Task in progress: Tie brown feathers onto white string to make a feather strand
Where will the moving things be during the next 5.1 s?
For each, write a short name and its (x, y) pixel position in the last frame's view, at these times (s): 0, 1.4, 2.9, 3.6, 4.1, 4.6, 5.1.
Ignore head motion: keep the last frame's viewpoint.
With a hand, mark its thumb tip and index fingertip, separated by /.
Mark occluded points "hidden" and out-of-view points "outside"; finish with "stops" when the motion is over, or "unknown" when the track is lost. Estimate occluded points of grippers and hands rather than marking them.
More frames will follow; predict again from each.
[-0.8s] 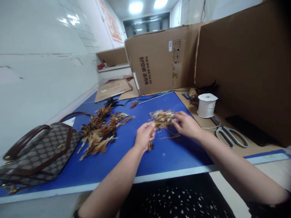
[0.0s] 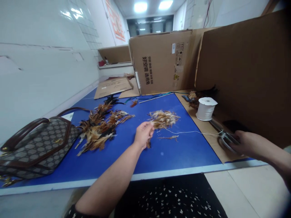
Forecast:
large metal scissors: (226, 137) (191, 157) (165, 151) (165, 152) (196, 138) (215, 130) (210, 126)
white string: (196, 132) (193, 139) stops
small tied brown feather bunch: (149, 142) (147, 141) (151, 146) (151, 147) (153, 146) (156, 146) (148, 140)
left hand: (156, 122)/(152, 127) (153, 120)/(150, 124) (158, 127)/(156, 130) (160, 128)/(157, 132) (159, 127)/(156, 130) (161, 129)/(158, 132) (153, 119)/(154, 122)
right hand: (226, 142)/(236, 144) (191, 167)/(187, 165) (166, 146)/(160, 159) (166, 146)/(162, 159) unknown

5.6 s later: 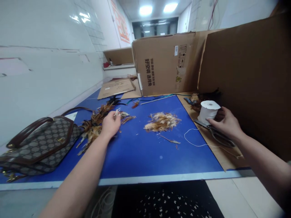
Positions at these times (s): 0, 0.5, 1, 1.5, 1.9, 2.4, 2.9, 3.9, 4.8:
large metal scissors: (216, 133) (216, 133) (216, 133) (216, 133) (216, 133) (216, 133) (216, 133) hidden (249, 143)
white ribbon spool: (208, 113) (207, 101) (181, 107) (155, 115) (139, 111) (141, 112) (134, 109) (141, 111) (142, 113)
left hand: (123, 115)/(120, 114) (127, 119)/(122, 111) (178, 126)/(163, 106) (149, 120)/(159, 118) (132, 116)/(147, 112) (133, 116)/(147, 110) (124, 113)/(138, 108) (131, 115)/(143, 110) (133, 116)/(145, 112)
right hand: (207, 118)/(221, 107) (202, 105)/(213, 96) (181, 107)/(184, 103) (174, 120)/(167, 117) (165, 131)/(165, 137) unknown

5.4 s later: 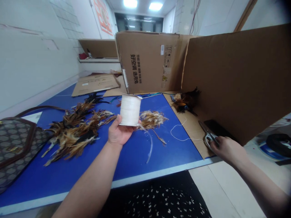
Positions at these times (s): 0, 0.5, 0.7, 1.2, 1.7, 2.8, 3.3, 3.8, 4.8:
large metal scissors: (209, 137) (203, 134) (203, 134) (203, 134) (203, 134) (203, 134) (203, 134) (203, 134) (208, 132)
white ribbon spool: (130, 111) (132, 111) (133, 111) (136, 112) (140, 114) (185, 112) (191, 110) stops
left hand: (119, 114)/(133, 109) (121, 115)/(133, 109) (121, 115)/(134, 109) (124, 116)/(136, 109) (127, 117)/(139, 111) (159, 137)/(159, 122) (159, 137)/(159, 124) (159, 136)/(160, 125) (160, 137)/(161, 132)
right hand: (210, 140)/(217, 148) (194, 139)/(199, 133) (187, 141)/(186, 133) (172, 126)/(173, 116) (168, 117)/(167, 112) (177, 117)/(186, 112) (185, 115)/(196, 110) unknown

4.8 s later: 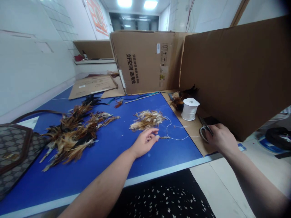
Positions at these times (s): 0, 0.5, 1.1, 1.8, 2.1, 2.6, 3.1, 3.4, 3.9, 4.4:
thin brown feather: (164, 137) (164, 137) (155, 132) (144, 121) (140, 119) (122, 106) (136, 118) (138, 118) (134, 118) hidden
tan and brown feather tuft: hidden hidden (138, 123) (138, 123) (138, 123) (138, 124) (150, 116) (149, 118) (157, 115) (152, 118)
left hand: (159, 136)/(159, 131) (153, 128)/(153, 130) (145, 125)/(147, 123) (147, 127)/(150, 129) (143, 124)/(144, 128) (127, 113)/(126, 118) (144, 115)/(141, 118) (145, 112)/(143, 120) (139, 114)/(138, 122) (142, 117)/(143, 124)
right hand: (205, 130)/(206, 131) (193, 124)/(192, 123) (163, 132)/(163, 136) (148, 124)/(149, 127) (150, 119)/(149, 120) (140, 123)/(142, 126) (151, 113)/(153, 118) (150, 114)/(153, 120) (160, 110)/(162, 115) (154, 117)/(153, 116)

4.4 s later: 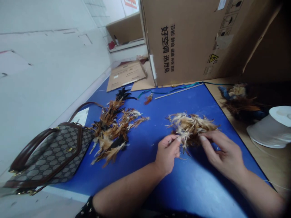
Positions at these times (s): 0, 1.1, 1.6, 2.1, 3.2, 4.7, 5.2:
tan and brown feather tuft: (196, 138) (198, 144) (195, 146) (197, 145) (194, 152) (195, 148) (194, 151)
left hand: (182, 137)/(180, 141) (195, 148)/(191, 151) (198, 157)/(189, 153) (198, 155)/(187, 154) (194, 159)/(193, 145) (188, 144)/(191, 142) (188, 145)/(191, 147)
right hand: (201, 139)/(199, 138) (191, 147)/(188, 145) (188, 149)/(188, 152) (190, 150)/(188, 148) (186, 155)/(186, 156) (192, 146)/(192, 156) (194, 148)/(193, 160)

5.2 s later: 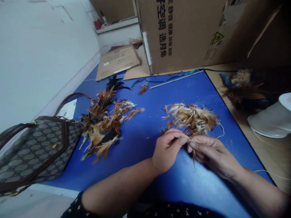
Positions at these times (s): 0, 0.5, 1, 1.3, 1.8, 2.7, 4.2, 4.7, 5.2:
tan and brown feather tuft: (192, 144) (192, 137) (193, 139) (193, 139) (192, 138) (191, 141) (193, 142) stops
left hand: (186, 138)/(189, 140) (180, 131)/(181, 133) (189, 139)/(187, 145) (188, 139)/(187, 145) (185, 136)/(182, 143) (183, 139)/(185, 144) (186, 136)/(181, 142) (181, 134)/(185, 136) (188, 139)/(193, 135)
right hand: (192, 141)/(190, 153) (191, 137)/(186, 136) (188, 140)/(183, 138) (189, 139)/(185, 134) (189, 142)/(183, 135) (190, 141)/(188, 150) (185, 144)/(185, 145) stops

